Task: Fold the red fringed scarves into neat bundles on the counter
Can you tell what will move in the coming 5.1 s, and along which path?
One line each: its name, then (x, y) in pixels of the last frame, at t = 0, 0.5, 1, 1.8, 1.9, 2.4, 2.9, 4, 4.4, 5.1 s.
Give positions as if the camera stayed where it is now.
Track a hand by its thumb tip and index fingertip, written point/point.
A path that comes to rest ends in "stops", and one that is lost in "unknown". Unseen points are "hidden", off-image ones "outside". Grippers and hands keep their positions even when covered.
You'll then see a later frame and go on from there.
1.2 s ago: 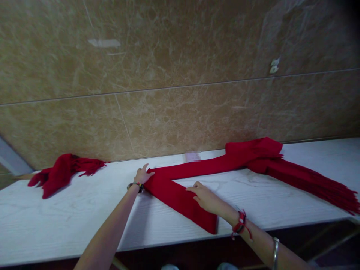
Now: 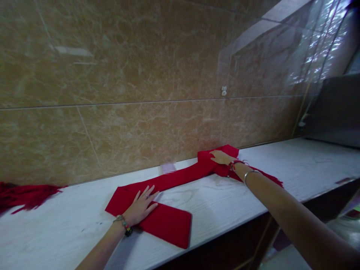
red fringed scarf: (143, 187) (147, 186) (147, 186) (141, 192) (140, 191) (143, 190) (151, 200) (149, 201) stops
left hand: (157, 205)/(160, 194) (158, 205)/(160, 196) (158, 205)/(161, 198) (160, 213)/(163, 206) (159, 210)/(162, 208) (153, 213)/(158, 214) (153, 201)/(159, 202) (144, 202)/(145, 203) (147, 218)/(149, 210) (141, 232)/(147, 224)

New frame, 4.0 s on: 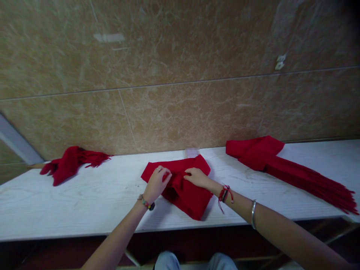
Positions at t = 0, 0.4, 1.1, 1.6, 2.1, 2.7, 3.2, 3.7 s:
red fringed scarf: (175, 176) (174, 174) (175, 174) (175, 176) (174, 179) (174, 176) (178, 168) (176, 175)
left hand: (171, 176)/(172, 177) (174, 189)/(175, 184) (169, 198)/(174, 194) (162, 207)/(170, 204) (159, 192)/(165, 173) (163, 186)/(169, 178) (163, 187)/(169, 179) (178, 156)/(181, 155)
right hand: (185, 176)/(185, 179) (188, 173)/(184, 171) (189, 174)/(186, 169) (187, 175)/(185, 169) (188, 177)/(179, 174) (190, 180)/(179, 177) (226, 154)/(221, 154) (181, 151)/(179, 147)

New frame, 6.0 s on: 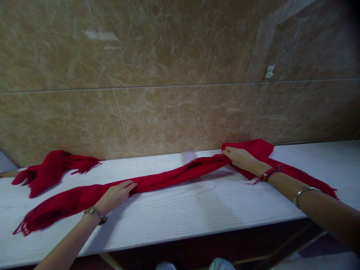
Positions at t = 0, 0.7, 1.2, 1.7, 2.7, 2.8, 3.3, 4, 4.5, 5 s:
red fringed scarf: (146, 183) (147, 188) (153, 188) (141, 188) (147, 187) (147, 186) (150, 190) (166, 191) (179, 192) (178, 192)
left hand: (128, 191)/(137, 185) (87, 197)/(98, 191) (111, 199)/(126, 186) (166, 188)/(175, 186) (161, 200)/(166, 195) (165, 200)/(169, 193) (193, 199)/(199, 188) (144, 203)/(148, 189) (122, 203)/(127, 196) (113, 201)/(122, 196)
right hand: (231, 159)/(224, 158) (251, 165)/(246, 165) (246, 186)/(233, 180) (235, 185)/(224, 182) (247, 197)/(235, 192) (247, 196)/(235, 190) (269, 191)/(250, 184) (207, 191)/(203, 180) (149, 203)/(144, 199) (152, 201)/(147, 200)

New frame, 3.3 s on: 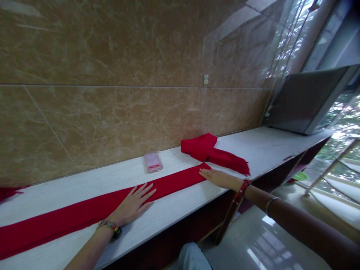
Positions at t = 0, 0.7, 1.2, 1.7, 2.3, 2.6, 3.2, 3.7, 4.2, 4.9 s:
red fringed scarf: (98, 209) (122, 204) (136, 200) (136, 200) (138, 200) (139, 200) (132, 203) (117, 209) (112, 211) (116, 210)
left hand: (151, 203)/(157, 190) (92, 227)/(98, 209) (56, 240)/(66, 227) (39, 243)/(55, 230) (34, 248)/(56, 221) (34, 251)/(60, 222) (14, 249)/(24, 232) outside outside outside
right hand: (212, 176)/(200, 174) (166, 190)/(163, 181) (98, 225)/(92, 222) (102, 221)/(96, 222) (103, 221)/(95, 222) (104, 223)/(95, 225) (57, 248)/(59, 229) (64, 246)/(60, 231) stops

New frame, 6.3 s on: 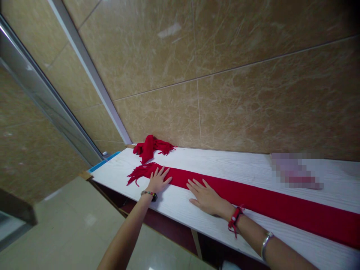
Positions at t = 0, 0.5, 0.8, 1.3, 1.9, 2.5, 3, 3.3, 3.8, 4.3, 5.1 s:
red fringed scarf: (245, 197) (233, 193) (229, 192) (229, 194) (228, 194) (226, 195) (228, 195) (226, 193) (226, 194) (225, 195) (223, 194)
left hand: (172, 179)/(171, 170) (151, 173)/(151, 167) (151, 167)/(154, 162) (142, 164)/(146, 166) (145, 166)/(151, 164) (145, 170)/(153, 167) (144, 168)/(148, 165) (144, 168)/(149, 165) (139, 168)/(141, 167) (132, 168)/(135, 169) (140, 167)/(141, 168)
right hand: (191, 200)/(187, 186) (168, 181)/(170, 171) stops

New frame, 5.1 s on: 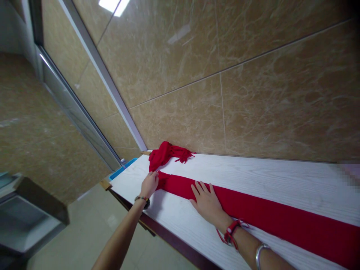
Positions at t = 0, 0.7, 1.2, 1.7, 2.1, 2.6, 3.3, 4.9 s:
red fringed scarf: (270, 220) (270, 220) (270, 218) (268, 218) (269, 218) (271, 218) (292, 221) (319, 220)
left hand: (157, 177)/(159, 176) (160, 181)/(160, 181) (168, 178)/(170, 173) (157, 187)/(162, 175) (144, 177)/(152, 169) (162, 176)/(165, 172) (180, 187)/(183, 178) (294, 219)/(300, 210)

